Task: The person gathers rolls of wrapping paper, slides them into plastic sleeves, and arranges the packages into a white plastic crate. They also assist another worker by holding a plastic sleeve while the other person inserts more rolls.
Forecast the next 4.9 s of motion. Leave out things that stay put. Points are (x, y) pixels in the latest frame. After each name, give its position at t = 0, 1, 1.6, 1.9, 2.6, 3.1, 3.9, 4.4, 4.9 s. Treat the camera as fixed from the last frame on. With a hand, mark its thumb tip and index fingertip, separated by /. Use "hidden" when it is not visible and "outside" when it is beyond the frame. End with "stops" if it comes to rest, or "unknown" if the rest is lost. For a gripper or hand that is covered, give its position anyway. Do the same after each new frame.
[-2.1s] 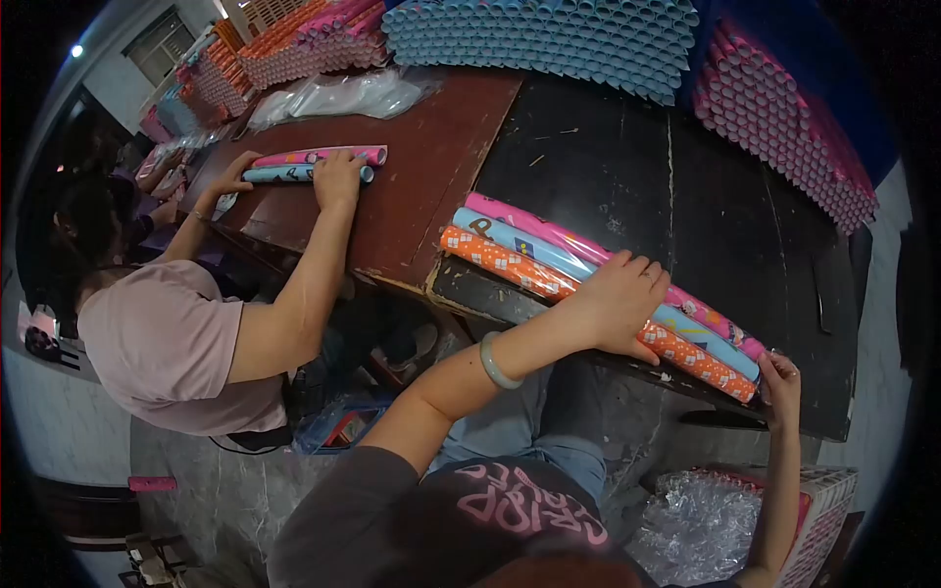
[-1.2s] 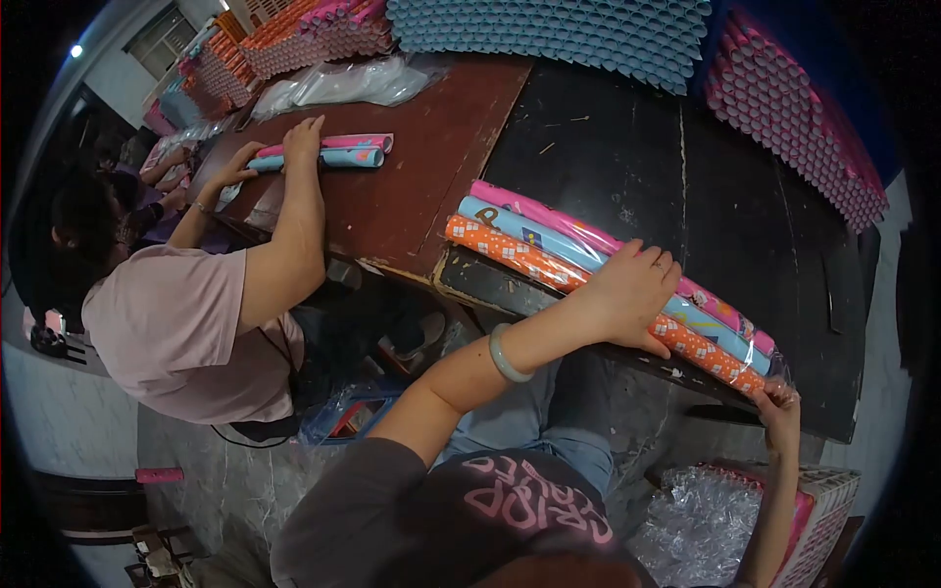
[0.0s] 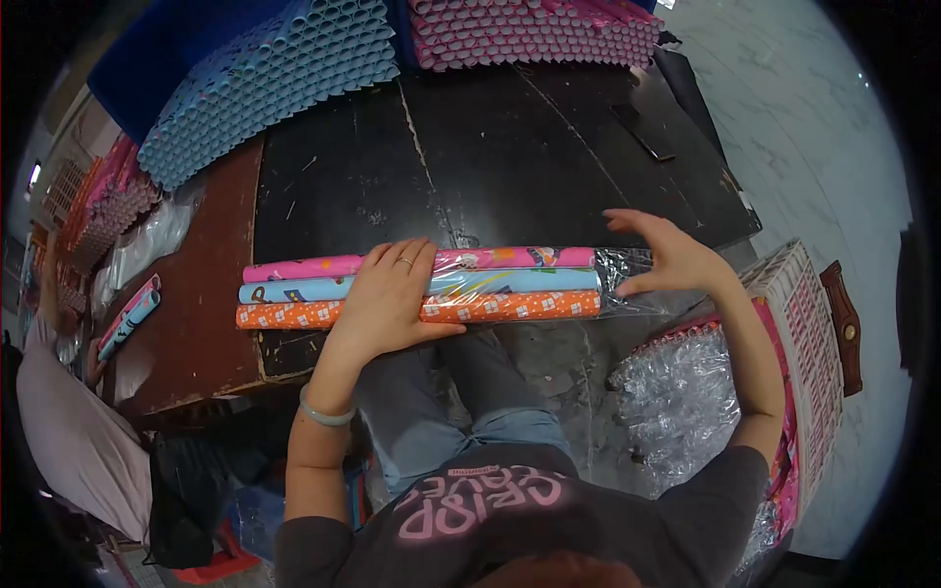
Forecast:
sleeved bundle of pink, blue and orange wrapping paper rolls: (419, 287) (420, 337) (459, 376) (589, 420) (714, 550) (738, 527) (765, 505) (776, 488) (776, 489)
left hand: (460, 325)/(430, 243) (449, 390)/(454, 295) (419, 382)/(459, 372) (594, 421)/(610, 410) (737, 547)/(732, 549) (755, 507)/(747, 514) (766, 492)/(770, 478) (785, 480)/(793, 467) (786, 438)/(788, 434)
right hand: (623, 292)/(612, 217) (612, 406)/(614, 415) (592, 509)/(585, 517) (601, 576)/(592, 570) outside outside (715, 543)/(704, 531) (750, 500)/(741, 489) (750, 507)/(739, 496)

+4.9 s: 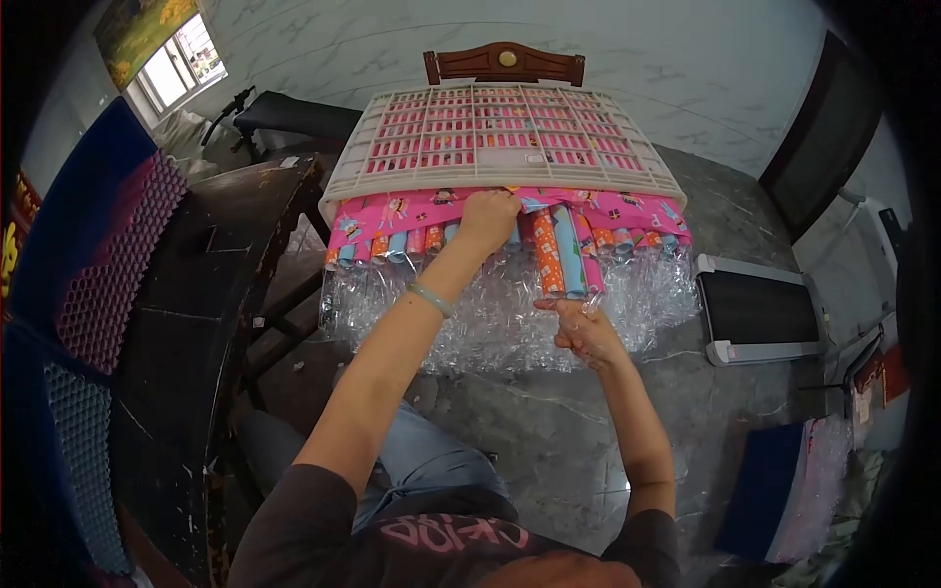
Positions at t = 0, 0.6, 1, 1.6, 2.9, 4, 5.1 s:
sleeved bundle of pink, blue and orange wrapping paper rolls: (566, 247) (571, 243) (563, 242) (558, 223) (559, 235) (545, 221) (545, 221)
left hand: (513, 208)/(510, 204) (513, 207)/(516, 199) (512, 209)/(514, 206) (510, 208)/(512, 207) (583, 250)/(594, 228) (559, 195)/(571, 184) (558, 207)/(558, 205)
right hand: (558, 302)/(541, 307) (565, 282)/(552, 294) (555, 282)/(542, 300) (557, 234)/(543, 250) (610, 266)/(605, 273) (604, 250)/(599, 256) (604, 237)/(597, 246)

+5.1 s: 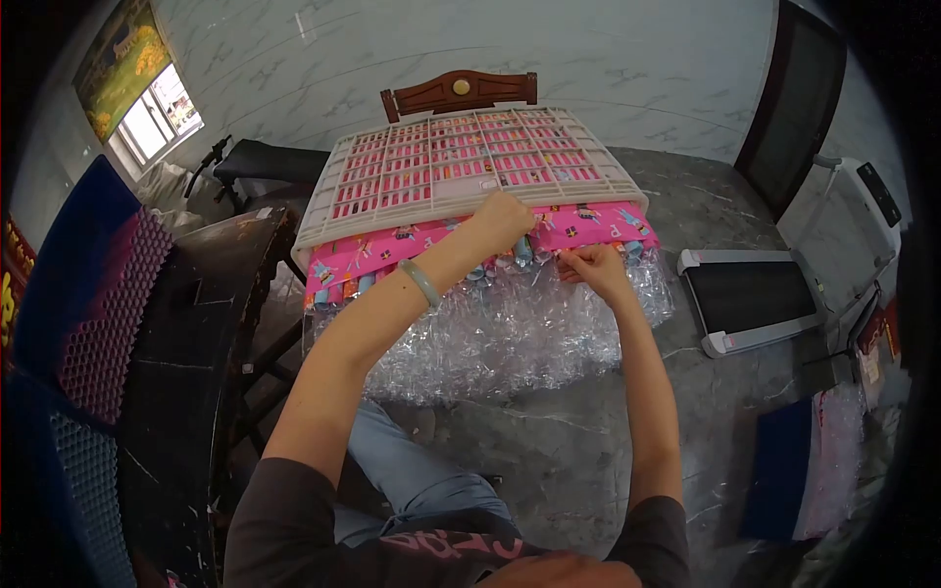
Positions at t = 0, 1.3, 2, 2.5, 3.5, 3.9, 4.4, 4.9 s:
left hand: (515, 229)/(516, 227) (500, 226)/(500, 223) (499, 230)/(500, 229) (499, 226)/(499, 226) (251, 455)/(250, 447) (241, 532)/(238, 524) (226, 578)/(219, 570) (206, 581)/(199, 575)
right hand: (562, 252)/(558, 262) (505, 257)/(511, 274) (616, 250)/(611, 258) (611, 263)/(611, 276) (565, 292)/(571, 300) (563, 257)/(564, 260) (586, 286)/(614, 271) (539, 386)/(541, 393)

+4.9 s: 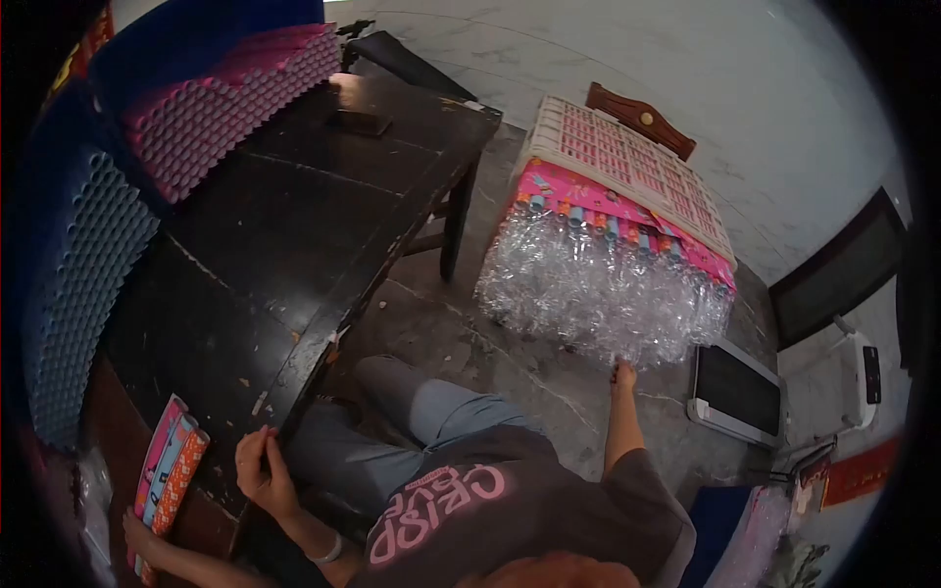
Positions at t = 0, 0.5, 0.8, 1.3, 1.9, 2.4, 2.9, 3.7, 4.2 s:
bundle of pink, blue and orange wrapping paper rolls: (166, 482) (166, 482) (166, 482) (166, 482) (166, 482) (155, 481) (165, 469) (217, 385) (184, 390)
left hand: (266, 439)/(262, 428) (282, 413)/(275, 405) (284, 410)/(275, 402) (282, 411)/(273, 407) (256, 447)/(248, 441) (285, 549)/(272, 548) (214, 514)/(202, 509) (232, 449)/(182, 445) (179, 468)/(152, 463)
right hand: (617, 354)/(616, 359) (431, 354)/(428, 355) (336, 326)/(330, 320) (303, 304)/(289, 288) (257, 351)/(223, 312) (167, 521)/(141, 490) (172, 505)/(149, 482) (230, 409)/(198, 384) (196, 416)/(170, 391)

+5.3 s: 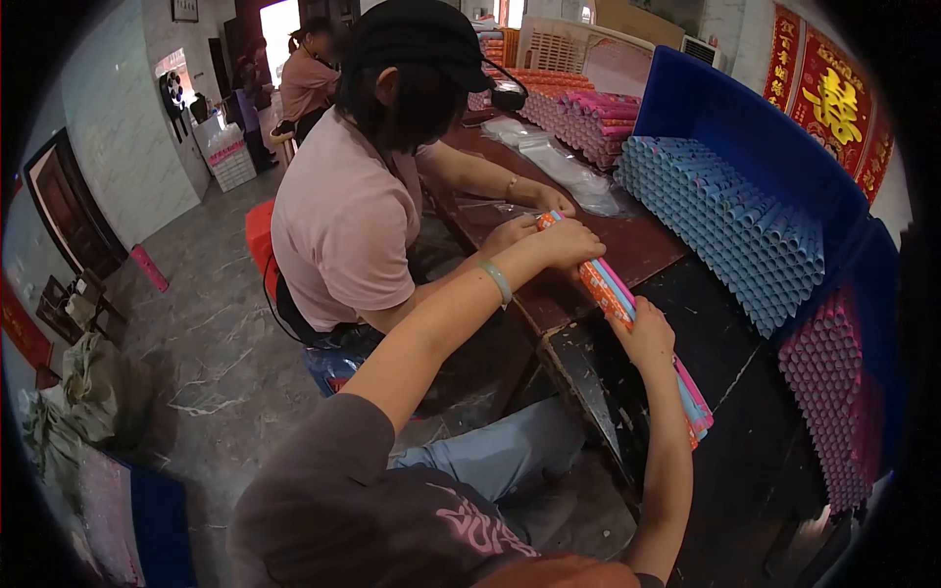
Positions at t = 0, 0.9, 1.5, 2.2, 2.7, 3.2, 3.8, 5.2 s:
bundle of pink, blue and orange wrapping paper rolls: (632, 320) (638, 320) (669, 359) (694, 474) (679, 463) (641, 381) (639, 379) (642, 405)
clear plastic sleeve: (493, 213) (493, 213) (493, 213) (493, 213) (493, 213) (687, 358) (688, 363) (711, 412)
left hand: (572, 276)/(589, 257) (579, 282)/(596, 260) (620, 327)/(639, 302) (648, 419)/(678, 404) (659, 468)/(685, 448) (671, 506)/(707, 481) (664, 488)/(693, 459) (645, 453)/(688, 402)
right hand: (612, 316)/(637, 307) (615, 321)/(642, 309) (656, 373)/(685, 349) (684, 490)/(717, 469) outside/(750, 573) (724, 513)/(730, 484) (719, 511)/(725, 484) (701, 530)/(697, 530)

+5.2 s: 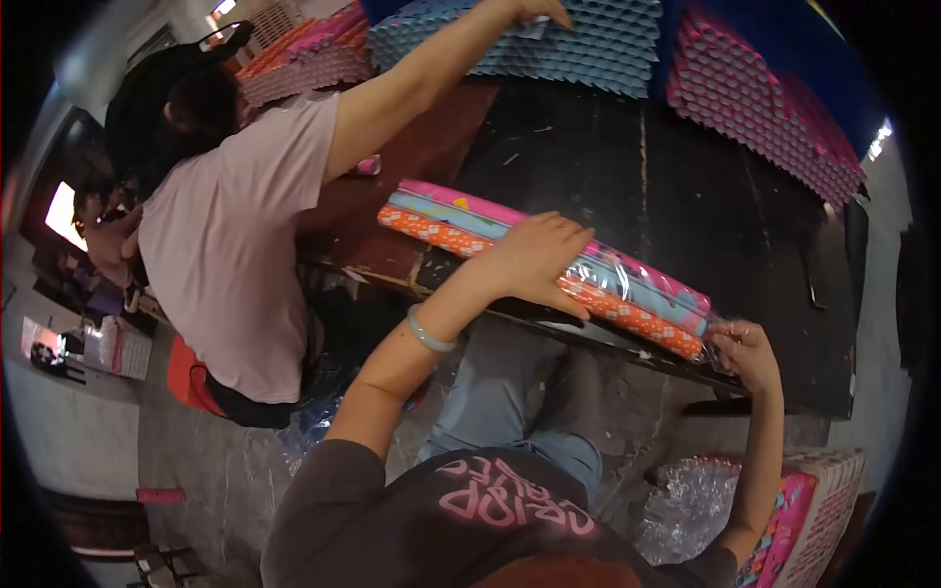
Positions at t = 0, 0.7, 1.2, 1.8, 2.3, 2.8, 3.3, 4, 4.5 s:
bundle of pink, blue and orange wrapping paper rolls: (547, 260) (569, 275) (569, 275) (567, 277) (571, 281) (561, 288) (569, 311) (583, 317) (608, 333)
clear plastic sleeve: (566, 268) (452, 211) (444, 225) (459, 226) (487, 221) (468, 207) (561, 297) (678, 355) (703, 385)
left hand: (581, 313)/(588, 226) (614, 342)/(616, 253) (615, 343)/(615, 258) (612, 344)/(617, 259) (615, 341)/(622, 259) (590, 344)/(604, 267) (579, 377)/(614, 296) (587, 374)/(626, 290) (589, 376)/(631, 294)
right hand: (715, 338)/(711, 339) (736, 364)/(739, 383) (727, 396)/(727, 395) (729, 382)/(731, 397) (734, 382)/(731, 371) (721, 395)/(715, 381) (783, 450)/(770, 445) (747, 427)/(749, 436) (748, 474)/(749, 469)

